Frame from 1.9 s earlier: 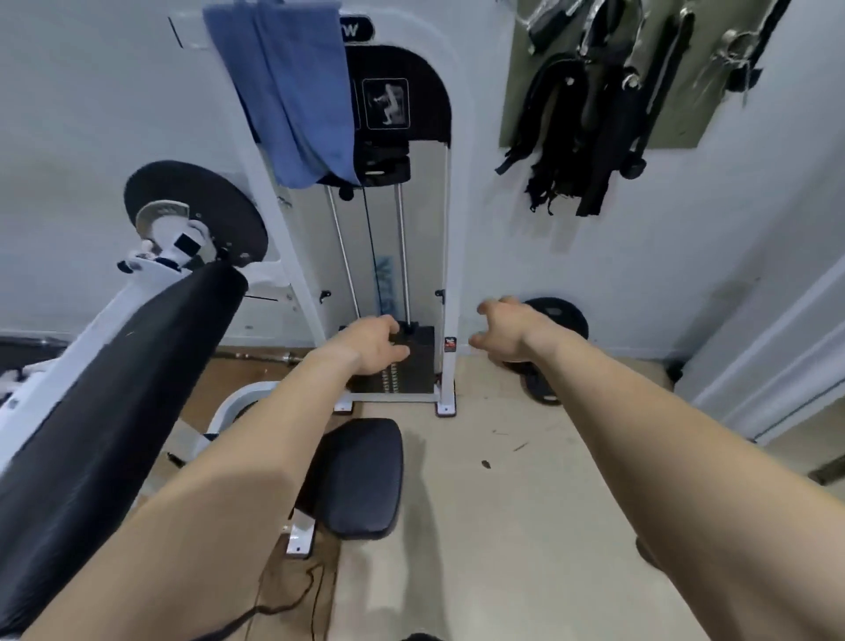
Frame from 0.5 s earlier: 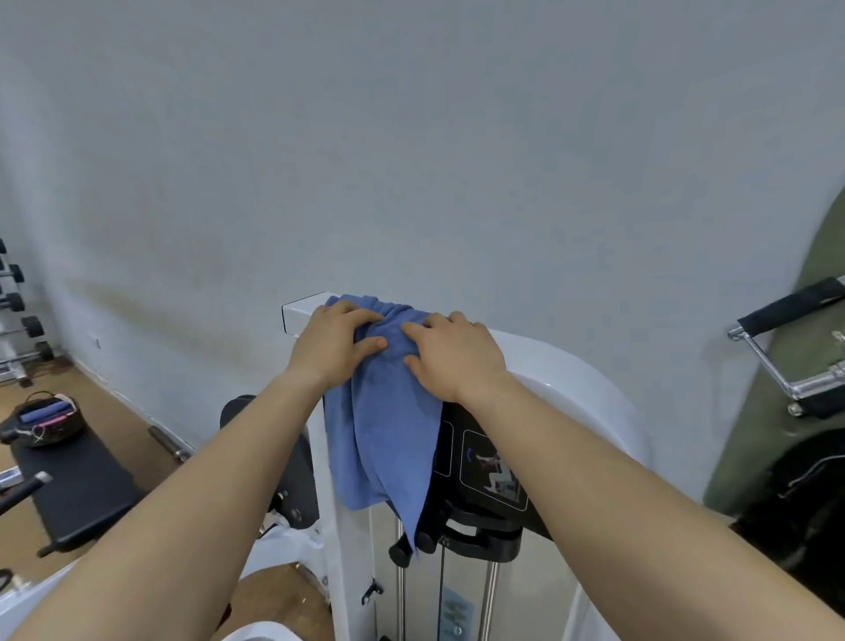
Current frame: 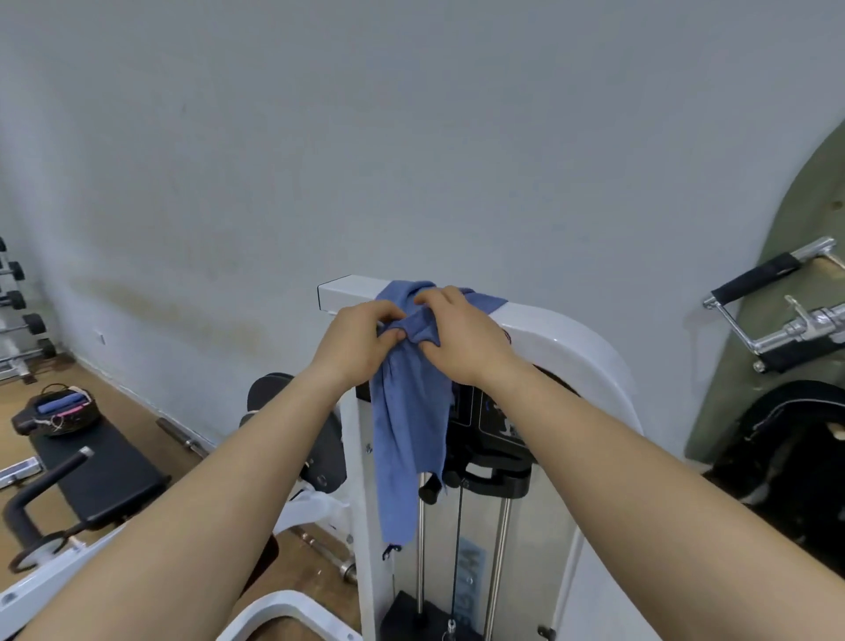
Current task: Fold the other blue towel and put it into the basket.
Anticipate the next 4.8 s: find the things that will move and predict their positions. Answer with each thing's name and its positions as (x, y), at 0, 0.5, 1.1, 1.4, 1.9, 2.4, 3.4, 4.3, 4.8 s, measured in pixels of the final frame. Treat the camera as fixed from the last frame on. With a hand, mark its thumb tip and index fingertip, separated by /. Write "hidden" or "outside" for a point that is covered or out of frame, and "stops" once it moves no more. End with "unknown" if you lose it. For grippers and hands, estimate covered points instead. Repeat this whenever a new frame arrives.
blue towel: (412, 390) (343, 551) outside hidden hidden hidden outside outside outside
left hand: (399, 329)/(408, 325) (326, 453)/(342, 450) outside unknown
right hand: (423, 336)/(416, 299) (357, 486)/(371, 479) unknown

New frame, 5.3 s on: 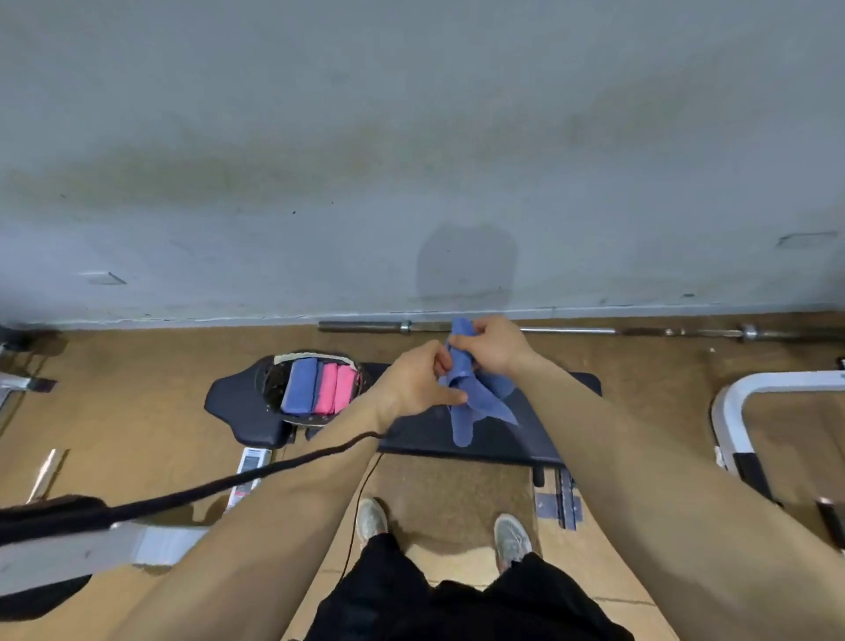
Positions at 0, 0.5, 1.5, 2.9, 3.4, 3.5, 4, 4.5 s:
blue towel: (473, 390) (387, 368) (421, 408) (468, 437) (485, 416) stops
left hand: (464, 397)/(446, 373) (387, 332)/(384, 333) (381, 364)/(360, 370) (435, 381)/(421, 390) (449, 363)/(444, 358) (432, 371)/(434, 362) (398, 397)/(400, 383) (396, 378)/(397, 382)
right hand: (451, 338)/(465, 351) (411, 352)/(398, 335) (446, 417)/(468, 430) (523, 389)/(532, 404) (529, 365)/(539, 363) (519, 376)/(527, 371) (435, 438)/(441, 412) (435, 436)/(441, 411)

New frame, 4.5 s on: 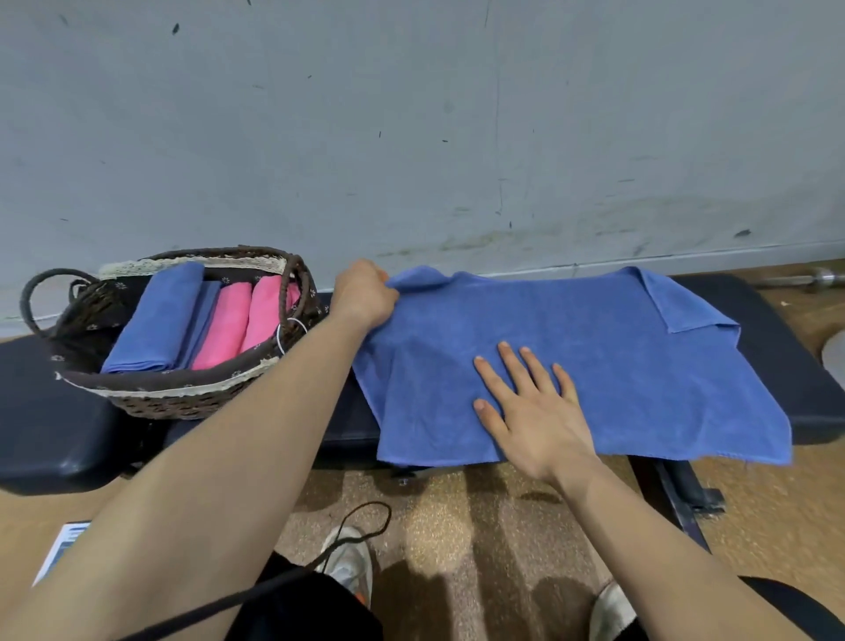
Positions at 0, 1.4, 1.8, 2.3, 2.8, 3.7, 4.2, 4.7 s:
blue towel: (568, 357) (545, 377) (544, 377) (543, 383) (598, 372) (644, 375) (592, 370) (592, 370)
left hand: (379, 296)/(383, 298) (334, 458)/(307, 465) (504, 369)/(490, 380) (703, 336)/(700, 305) (717, 236)/(719, 250) (736, 250)/(743, 254) (658, 300)/(668, 278) (402, 301)/(387, 282)
right hand: (485, 398)/(482, 352) (416, 436)/(404, 391) (538, 367)/(532, 339) (748, 354)/(755, 356) (769, 321)/(767, 342) outside (757, 332)/(747, 314) (469, 341)/(464, 323)

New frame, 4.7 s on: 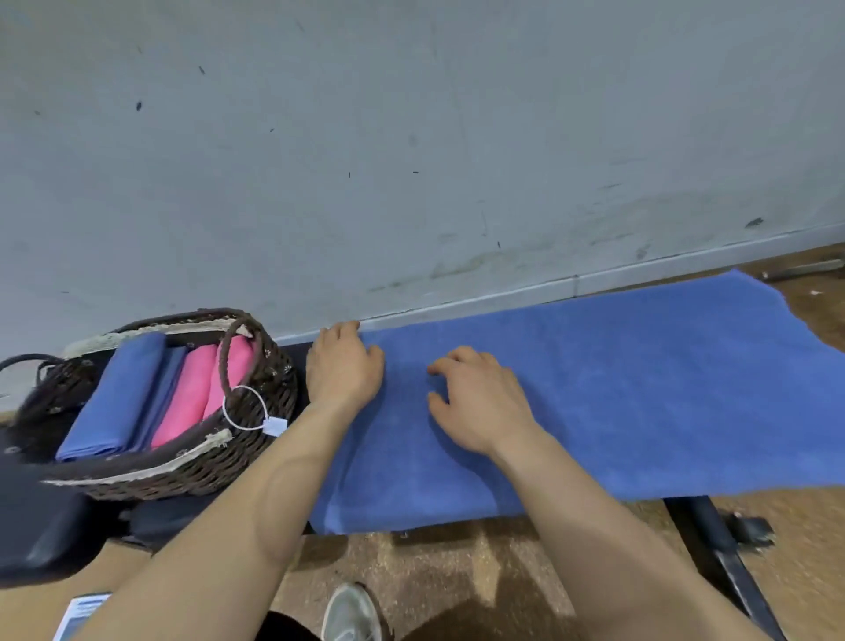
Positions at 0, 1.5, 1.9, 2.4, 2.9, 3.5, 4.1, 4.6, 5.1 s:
blue towel: (574, 403) (563, 422) (587, 402) (643, 382) (652, 390) (643, 416) (665, 420) (631, 425) (648, 429)
left hand: (368, 348)/(354, 328) (357, 483)/(374, 468) (371, 389)/(369, 362) (413, 317)/(403, 312) (670, 248)/(677, 223) (730, 267)/(720, 278) (695, 338)/(715, 335) (597, 344)/(602, 338) (607, 343)/(605, 340)
right hand: (433, 388)/(431, 366) (382, 486)/(363, 473) (452, 439)/(448, 435) (563, 393)/(562, 399) outside outside (745, 325)/(714, 304) (596, 341)/(596, 339) (615, 348)/(604, 347)

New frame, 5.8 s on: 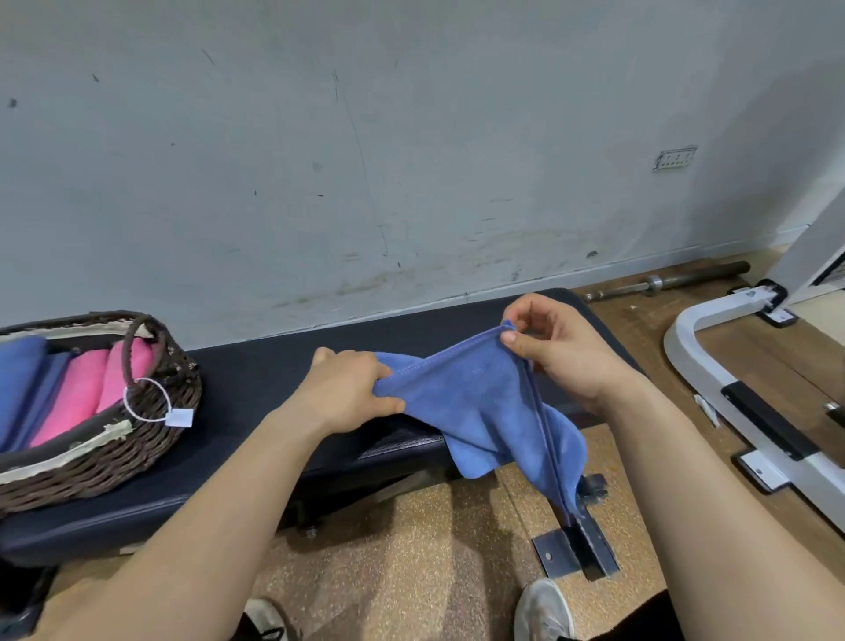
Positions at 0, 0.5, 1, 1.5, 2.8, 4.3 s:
blue towel: (486, 403) (390, 402) (383, 402) (390, 370) (395, 379) (389, 397)
left hand: (402, 398)/(367, 397) (284, 374)/(261, 383) (277, 348)/(262, 354) (292, 289)/(287, 290) (293, 433)/(299, 422) (313, 385)/(281, 363)
right hand: (501, 337)/(504, 332) (493, 304)/(499, 309) (488, 303)/(494, 308) (472, 272)/(472, 268) (490, 386)/(499, 384) (407, 410)/(399, 371)

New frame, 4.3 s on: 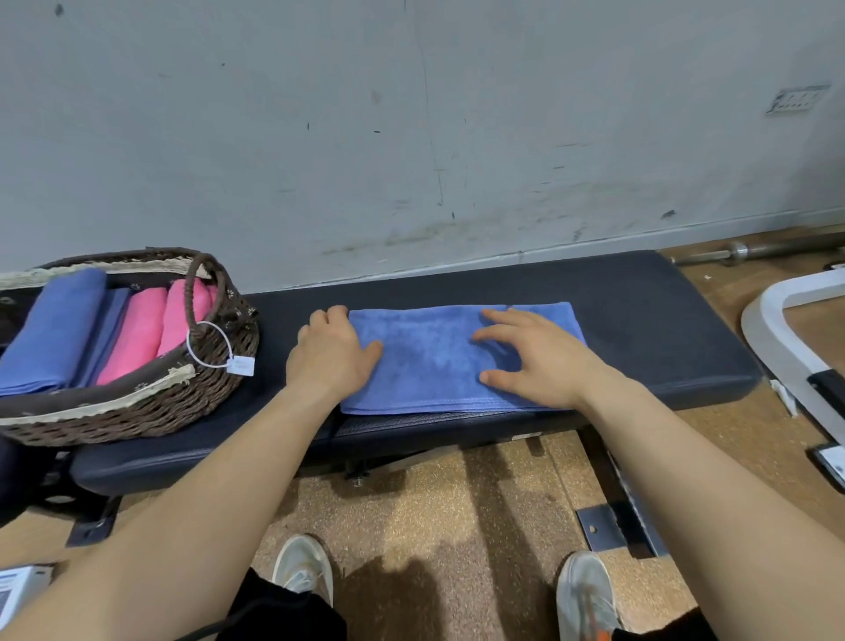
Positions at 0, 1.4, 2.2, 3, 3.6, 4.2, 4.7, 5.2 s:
blue towel: (456, 359) (435, 359) (479, 367) (476, 360) (479, 364) (444, 365) (438, 372) (446, 361)
left hand: (375, 340)/(341, 314) (402, 276)/(392, 270) (531, 341)/(513, 334) (459, 330)/(456, 297) (431, 347)/(395, 353) (411, 336)/(404, 333) (407, 335)/(420, 314) (401, 342)/(396, 330)
right hand: (479, 376)/(469, 333) (436, 353)/(435, 336) (527, 391)/(530, 329) (485, 358)/(504, 312) (507, 338)/(510, 301) (461, 348)/(470, 315) (455, 339)/(463, 331) (481, 339)/(486, 324)

